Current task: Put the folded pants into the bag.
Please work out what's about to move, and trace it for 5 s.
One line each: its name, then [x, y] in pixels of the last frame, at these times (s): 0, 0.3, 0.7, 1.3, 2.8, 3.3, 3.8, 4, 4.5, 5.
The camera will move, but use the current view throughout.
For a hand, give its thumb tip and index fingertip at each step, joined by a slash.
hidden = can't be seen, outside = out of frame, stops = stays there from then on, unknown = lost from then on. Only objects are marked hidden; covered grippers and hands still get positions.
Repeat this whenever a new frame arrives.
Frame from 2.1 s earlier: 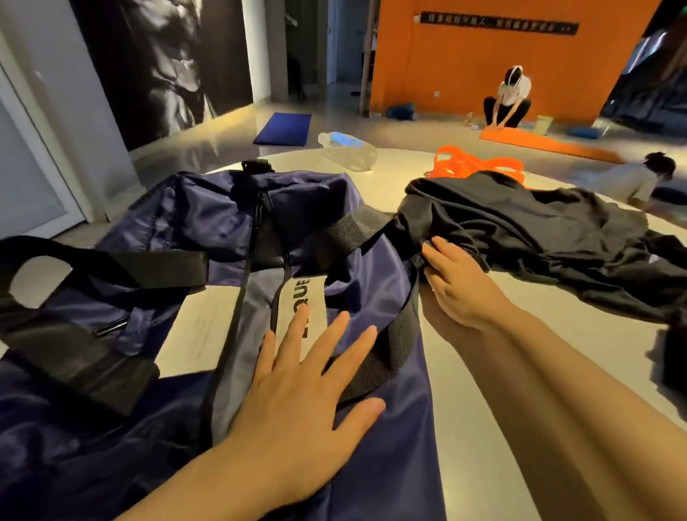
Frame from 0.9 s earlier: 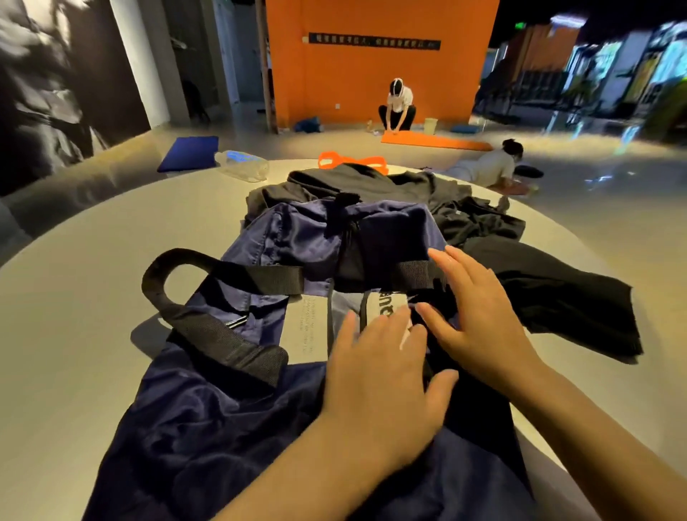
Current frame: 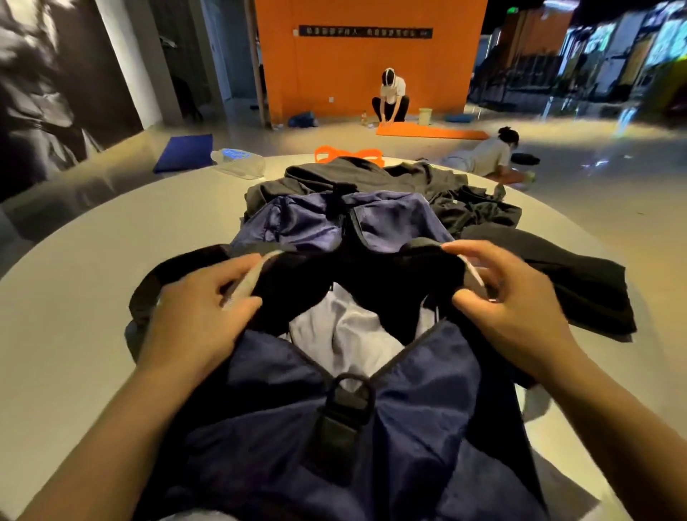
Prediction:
navy duffel bag: [343, 360] [333, 355] [338, 365] [334, 354] [360, 319] [360, 319] [360, 319] [360, 319] [360, 319] [298, 343]
folded black pants with elastic waistband: [558, 279] [558, 279] [558, 279] [558, 279] [564, 280] [619, 316] [664, 341] outside [677, 279] [363, 330]
left hand: [259, 296]/[263, 253] [203, 305]/[219, 244] [257, 319]/[237, 261] [267, 266]/[255, 228] [532, 260]/[525, 253] [625, 337]/[614, 290] [658, 385]/[630, 290] outside/[642, 294] [496, 239]/[503, 233] [256, 299]/[269, 245]
right hand: [453, 292]/[438, 244] [484, 293]/[466, 257] [444, 332]/[439, 277] [380, 291]/[409, 215] [576, 300]/[562, 280] [670, 341]/outside [686, 348]/outside [670, 352]/outside outside [373, 278]/[373, 225]

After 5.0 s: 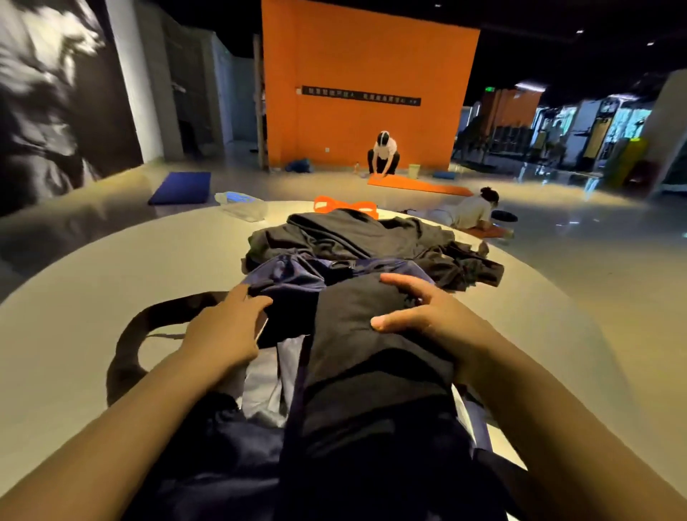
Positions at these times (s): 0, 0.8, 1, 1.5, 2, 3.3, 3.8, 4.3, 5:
navy duffel bag: [295, 387] [298, 353] [289, 344] [286, 333] [280, 339] [315, 323] [326, 326] [324, 326] [324, 356]
folded black pants with elastic waistband: [370, 376] [298, 367] [290, 367] [276, 345] [284, 358] [327, 324] [339, 307] [337, 310] [354, 331]
left hand: [256, 340]/[272, 289] [223, 348]/[250, 265] [222, 326]/[250, 243] [210, 320]/[248, 240] [195, 338]/[236, 256] [361, 340]/[337, 296] [351, 288]/[357, 287] [350, 312]/[365, 287] [335, 315]/[322, 271]
right hand: [373, 327]/[373, 278] [258, 348]/[279, 301] [249, 375]/[267, 301] [276, 333]/[254, 318] [240, 400]/[233, 361] [387, 254]/[390, 255] [398, 248]/[404, 250] [398, 243]/[402, 245] [420, 295]/[414, 235]

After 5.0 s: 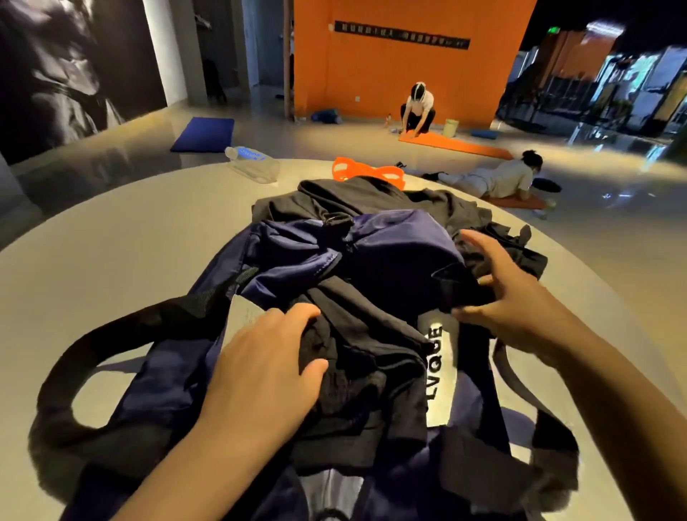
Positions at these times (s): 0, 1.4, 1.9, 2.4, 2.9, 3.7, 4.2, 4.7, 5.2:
navy duffel bag: [322, 371] [298, 404] [340, 395] [347, 399] [335, 387] [334, 381] [327, 391] [339, 380] [345, 376]
folded black pants with elastic waistband: [354, 376] [321, 371] [346, 378] [353, 394] [341, 381] [349, 372] [342, 377] [359, 378] [357, 390]
left hand: [335, 336]/[323, 278] [408, 347]/[423, 307] [308, 371]/[334, 332] [415, 348]/[387, 329] [406, 351]/[386, 296] [389, 351]/[410, 305] [390, 366]/[401, 347] [402, 350]/[408, 329] [416, 353]/[399, 316]
right hand: [448, 311]/[449, 231] [410, 384]/[423, 336] [502, 325]/[499, 273] [509, 335]/[510, 285] [421, 293]/[409, 251] [430, 275]/[422, 271] [413, 304]/[407, 280] [431, 261]/[424, 257] [450, 260]/[442, 264]

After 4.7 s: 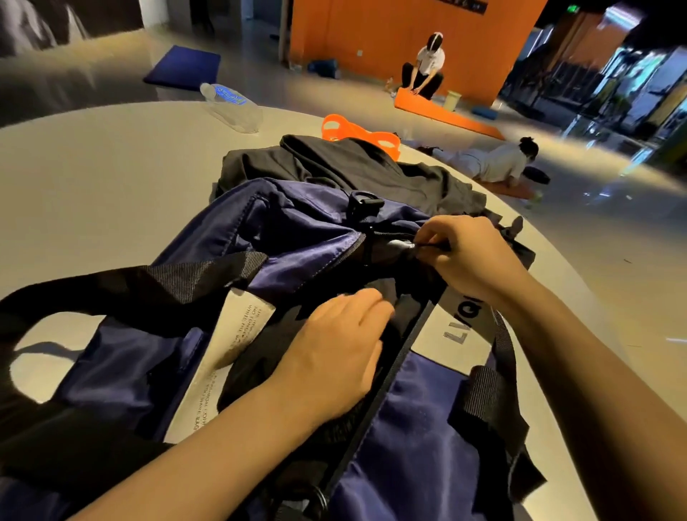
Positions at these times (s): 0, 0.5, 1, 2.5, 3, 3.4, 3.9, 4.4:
navy duffel bag: [301, 365] [308, 361] [314, 364] [294, 383] [295, 379] [289, 361] [299, 368] [296, 369]
folded black pants with elastic waistband: [322, 371] [319, 377] [303, 360] [294, 375] [279, 378] [275, 351] [283, 333] [299, 340]
left hand: [373, 342]/[383, 318] [389, 343]/[375, 299] [367, 377]/[368, 341] [200, 290]/[213, 268] [215, 285]/[208, 276] [199, 253]/[196, 244] [228, 298]/[217, 283] [199, 358]/[225, 283]
right hand: [419, 245]/[411, 239] [440, 246]/[430, 250] [427, 247]/[414, 244] [235, 424]/[238, 340] [253, 450]/[244, 342] [243, 433]/[250, 321] [265, 376]/[267, 320] [379, 389]/[391, 318]

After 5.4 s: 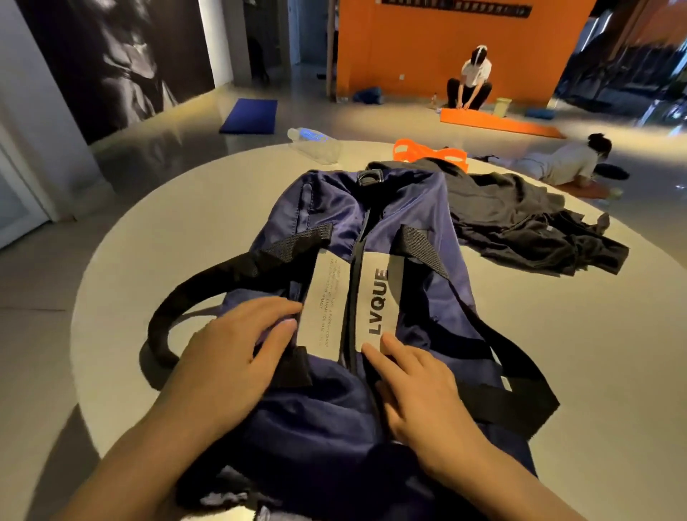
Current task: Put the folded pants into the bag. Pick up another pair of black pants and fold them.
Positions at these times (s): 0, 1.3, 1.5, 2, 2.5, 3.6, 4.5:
navy duffel bag: [349, 333] [221, 242] [215, 243] [209, 226] stops
black athletic pants: [488, 204] [488, 204] [488, 204] [488, 204] [555, 174] [619, 250] [514, 203]
left hand: [299, 314]/[313, 296] [206, 257]/[218, 245] [206, 233]/[216, 237] [444, 261]/[439, 236] [462, 248]/[460, 242] [476, 314]/[464, 279] [429, 159]/[429, 153]
right hand: [378, 386]/[361, 346] [252, 248]/[252, 243] [306, 268]/[308, 255] [481, 259]/[488, 247] [500, 275]/[512, 266] [557, 337]/[537, 318] [483, 277]/[486, 258]

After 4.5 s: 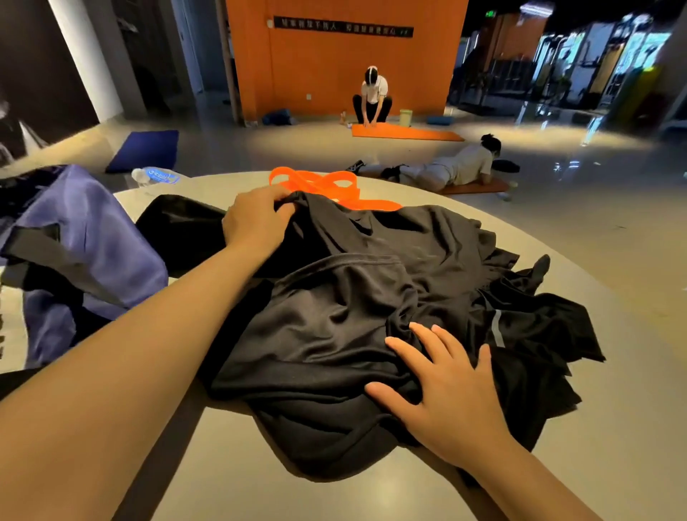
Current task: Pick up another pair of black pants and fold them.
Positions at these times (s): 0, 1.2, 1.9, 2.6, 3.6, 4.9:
black athletic pants: [349, 328] [356, 123] [382, 508] [376, 427] outside [355, 351]

